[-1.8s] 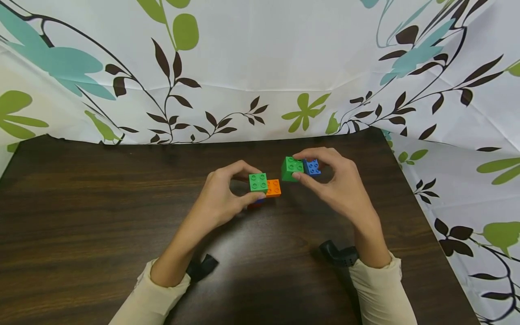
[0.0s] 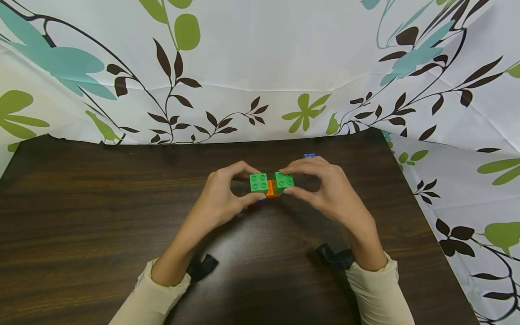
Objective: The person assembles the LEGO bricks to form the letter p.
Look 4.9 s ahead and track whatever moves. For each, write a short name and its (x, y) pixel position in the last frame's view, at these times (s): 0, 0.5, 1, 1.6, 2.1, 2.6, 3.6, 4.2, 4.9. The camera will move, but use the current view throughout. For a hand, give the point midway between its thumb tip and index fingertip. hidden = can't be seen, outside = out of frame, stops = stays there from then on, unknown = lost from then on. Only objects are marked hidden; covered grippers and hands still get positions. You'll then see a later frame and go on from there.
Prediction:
long light blue LEGO brick: (310, 156) (310, 156) (310, 156) (310, 156) (310, 156) (310, 156) (305, 172) stops
right hand: (282, 184) (282, 184) (283, 183) (293, 181) (305, 175) (310, 173) (308, 176) (309, 176) (310, 172)

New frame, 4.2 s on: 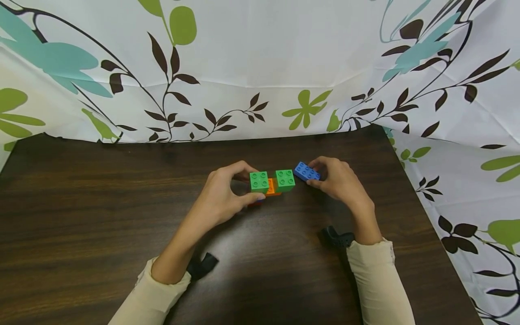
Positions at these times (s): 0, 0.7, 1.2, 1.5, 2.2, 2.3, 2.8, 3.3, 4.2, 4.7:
long light blue LEGO brick: (307, 172) (308, 168) (308, 166) (307, 166) (296, 164) (291, 168) (276, 174) (268, 178) (281, 183) (283, 181)
right hand: (310, 174) (310, 170) (311, 166) (310, 165) (299, 164) (294, 166) (278, 175) (272, 178) (271, 181) (270, 182)

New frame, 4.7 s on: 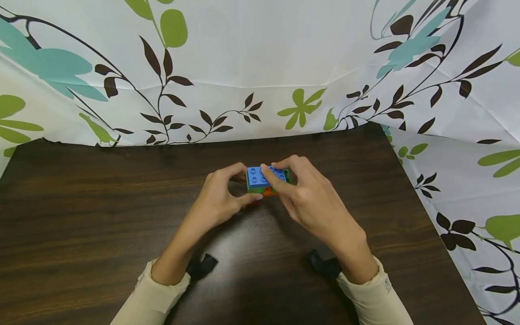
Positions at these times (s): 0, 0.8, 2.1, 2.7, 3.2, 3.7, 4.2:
green square LEGO block: (281, 181) (281, 181) (275, 156) (266, 150) (256, 158) (250, 167) (248, 169)
long light blue LEGO brick: (266, 176) (265, 176) (257, 140) (249, 135) (240, 145) (236, 153) (234, 157)
red, blue, orange and green LEGO stack: (258, 191) (257, 191) (250, 178) (244, 175) (237, 182) (230, 188) (231, 191)
left hand: (254, 191) (254, 190) (242, 182) (237, 166) (229, 169) (221, 177) (225, 188)
right hand: (266, 182) (267, 181) (281, 160) (267, 161) (257, 168) (252, 177) (249, 179)

